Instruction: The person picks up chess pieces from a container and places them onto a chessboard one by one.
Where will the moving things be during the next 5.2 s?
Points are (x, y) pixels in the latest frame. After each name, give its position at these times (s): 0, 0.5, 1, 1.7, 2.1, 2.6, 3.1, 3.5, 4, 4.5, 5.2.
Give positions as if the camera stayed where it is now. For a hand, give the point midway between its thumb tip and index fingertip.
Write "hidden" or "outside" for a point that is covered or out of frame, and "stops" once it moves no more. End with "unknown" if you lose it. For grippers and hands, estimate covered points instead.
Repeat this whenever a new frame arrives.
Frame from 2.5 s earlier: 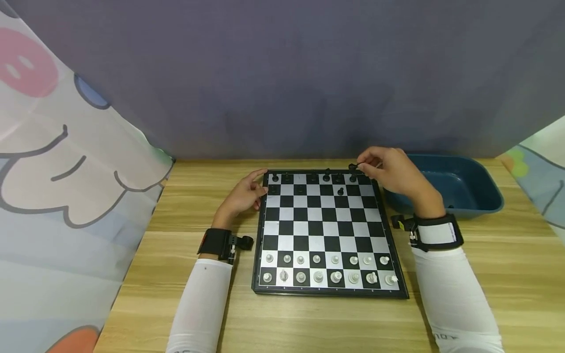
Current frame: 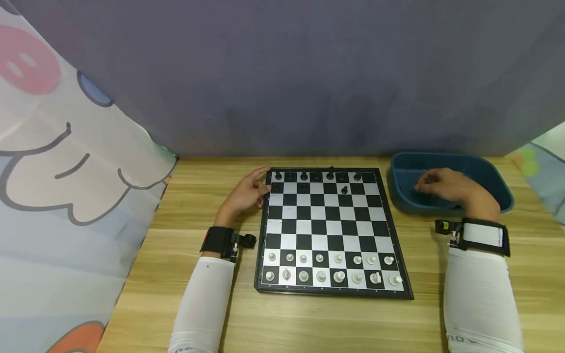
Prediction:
black chess rook: hidden hidden hidden (404, 185) (400, 171) (394, 167) (377, 169) (372, 176) stops
right hand: (422, 189) (408, 195) (404, 194) (408, 185) (407, 172) (400, 166) (382, 169) (378, 175) (377, 174) (378, 173) (401, 187)

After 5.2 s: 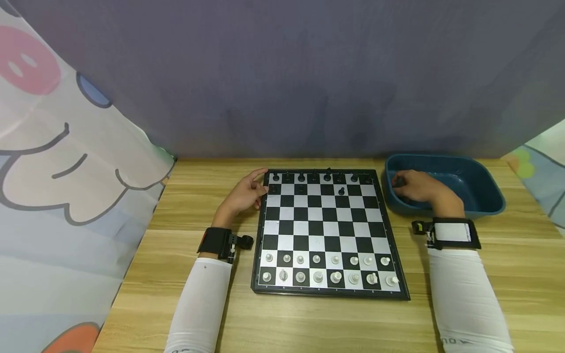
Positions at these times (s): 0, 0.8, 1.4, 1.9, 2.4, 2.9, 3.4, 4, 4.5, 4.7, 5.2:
black chess pawn: hidden (398, 183) (393, 173) (381, 174) (369, 187) stops
right hand: (397, 188) (405, 182) (402, 173) (391, 175) (373, 185) (373, 188) (382, 174) (395, 178) (396, 180) (396, 183) (400, 173)

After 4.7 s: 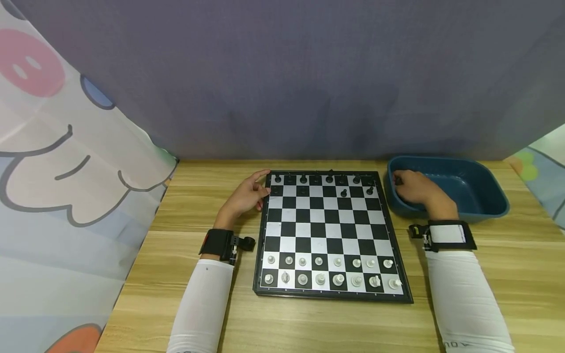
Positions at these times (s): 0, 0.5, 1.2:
black chess pawn: hidden (398, 177) (390, 163)
right hand: (399, 185) (403, 174) (393, 162)

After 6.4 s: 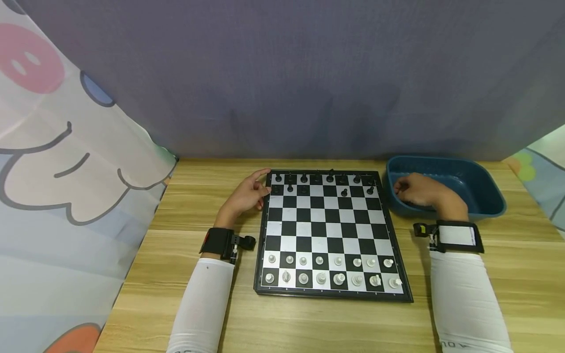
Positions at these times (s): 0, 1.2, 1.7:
black chess pawn: (398, 190) (381, 160) (346, 171)
right hand: (403, 196) (390, 158) (352, 168)

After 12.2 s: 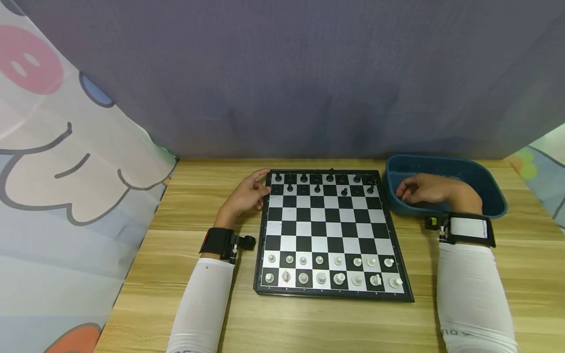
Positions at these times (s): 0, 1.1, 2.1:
right hand: (408, 201) (407, 178) unknown

